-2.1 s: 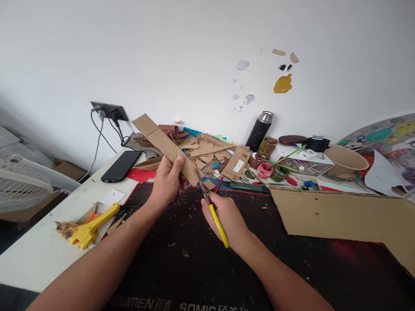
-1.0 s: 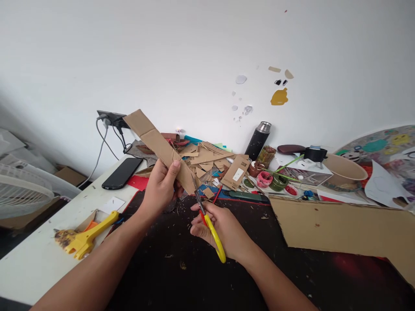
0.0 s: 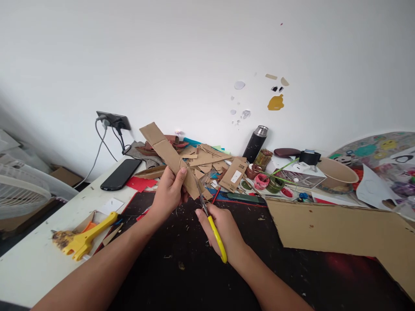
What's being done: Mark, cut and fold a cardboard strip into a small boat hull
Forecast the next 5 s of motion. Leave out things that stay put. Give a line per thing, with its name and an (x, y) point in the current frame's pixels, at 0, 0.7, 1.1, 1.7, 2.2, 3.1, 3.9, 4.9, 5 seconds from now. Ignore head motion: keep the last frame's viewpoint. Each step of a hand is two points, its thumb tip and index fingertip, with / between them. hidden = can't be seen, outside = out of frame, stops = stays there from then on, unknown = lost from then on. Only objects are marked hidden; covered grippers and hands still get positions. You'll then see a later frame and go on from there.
right hand: (198, 210)/(206, 224) (199, 211)/(202, 224) (192, 215)/(198, 223) (188, 219)/(195, 223) (193, 213)/(201, 221) (195, 213)/(199, 222) (183, 227)/(193, 218) (186, 231)/(188, 215) (186, 223)/(190, 216)

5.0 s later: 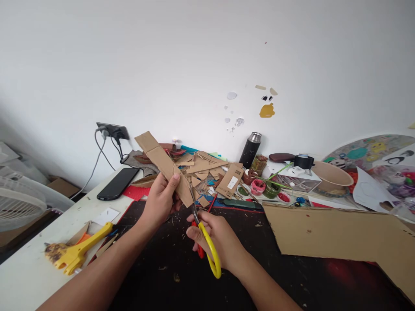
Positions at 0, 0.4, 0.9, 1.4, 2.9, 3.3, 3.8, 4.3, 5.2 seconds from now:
brown cardboard strip: (165, 166) (147, 162) (158, 163) (164, 166) (166, 165) (170, 169) (172, 173) stops
scissors with yellow and red handles: (201, 229) (202, 228) (202, 229) (203, 227) (203, 228) (205, 227) (206, 223) stops
left hand: (181, 173)/(174, 182) (165, 162)/(159, 172) (174, 169)/(168, 177) (179, 171)/(173, 179) (183, 173)/(176, 181) (187, 178)/(179, 185) stops
right hand: (179, 231)/(185, 224) (183, 227)/(187, 226) (182, 227)/(186, 224) (185, 224)/(187, 222) (186, 221)/(188, 225) (188, 220)/(191, 227) (191, 217)/(198, 228) (196, 217)/(202, 228) (199, 218)/(203, 228)

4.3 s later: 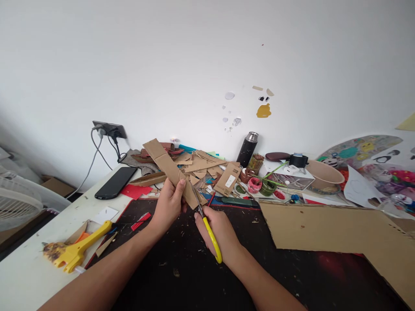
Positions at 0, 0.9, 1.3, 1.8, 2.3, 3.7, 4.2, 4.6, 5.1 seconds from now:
right hand: (195, 215)/(200, 225) (197, 215)/(202, 225) (196, 215)/(199, 225) (183, 230)/(190, 220) (188, 221)/(194, 227) (195, 215)/(197, 226) (186, 219)/(192, 227) (186, 218)/(194, 228) (189, 217)/(196, 230)

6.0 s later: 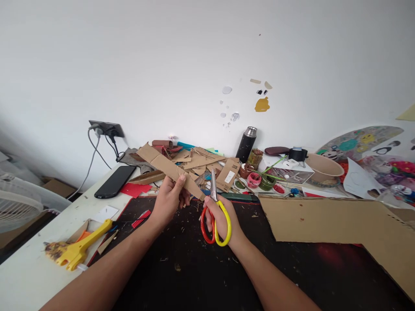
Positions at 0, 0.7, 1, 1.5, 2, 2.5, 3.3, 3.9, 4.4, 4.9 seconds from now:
brown cardboard strip: (171, 170) (175, 173) (182, 170) (190, 173) (168, 163) (158, 158) (168, 161) stops
scissors with yellow and red handles: (215, 207) (215, 207) (217, 206) (210, 212) (199, 218) (201, 216) (199, 222) stops
left hand: (188, 174)/(182, 182) (187, 173)/(184, 184) (186, 173)/(187, 181) (192, 178)/(190, 185) (175, 165)/(169, 177) (163, 160)/(159, 172) (170, 163)/(166, 179) stops
right hand: (203, 195)/(204, 207) (203, 196)/(201, 206) (206, 193)/(202, 203) (196, 202)/(194, 212) (191, 211)/(181, 215) (193, 208)/(185, 217) (179, 222)/(184, 225) stops

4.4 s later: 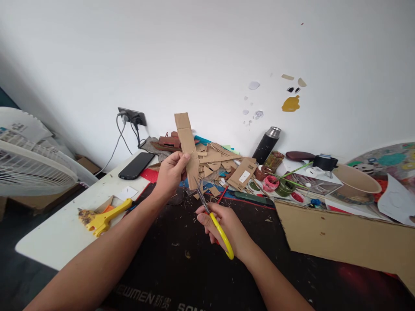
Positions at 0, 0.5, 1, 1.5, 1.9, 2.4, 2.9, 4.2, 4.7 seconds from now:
right hand: (194, 214)/(197, 216) (194, 214)/(196, 217) (193, 215)/(196, 217) (194, 214)/(198, 220) (195, 213)/(203, 223) (198, 216)/(206, 224) (201, 216)/(206, 224) (190, 225)/(198, 222) (189, 235)/(195, 218)

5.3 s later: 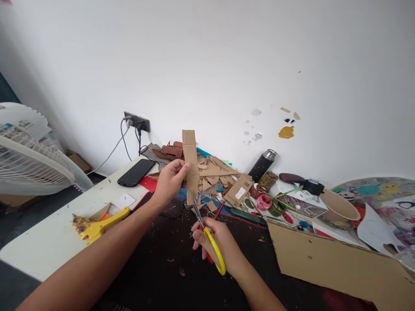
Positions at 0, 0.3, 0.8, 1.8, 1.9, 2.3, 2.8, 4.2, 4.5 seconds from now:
right hand: (188, 232)/(193, 234) (189, 220)/(193, 229) (192, 227)/(201, 237) (197, 230)/(203, 240) (196, 231)/(200, 239) (185, 250)/(196, 237) (184, 250)/(194, 236) (195, 230)/(199, 239) (185, 244)/(194, 233)

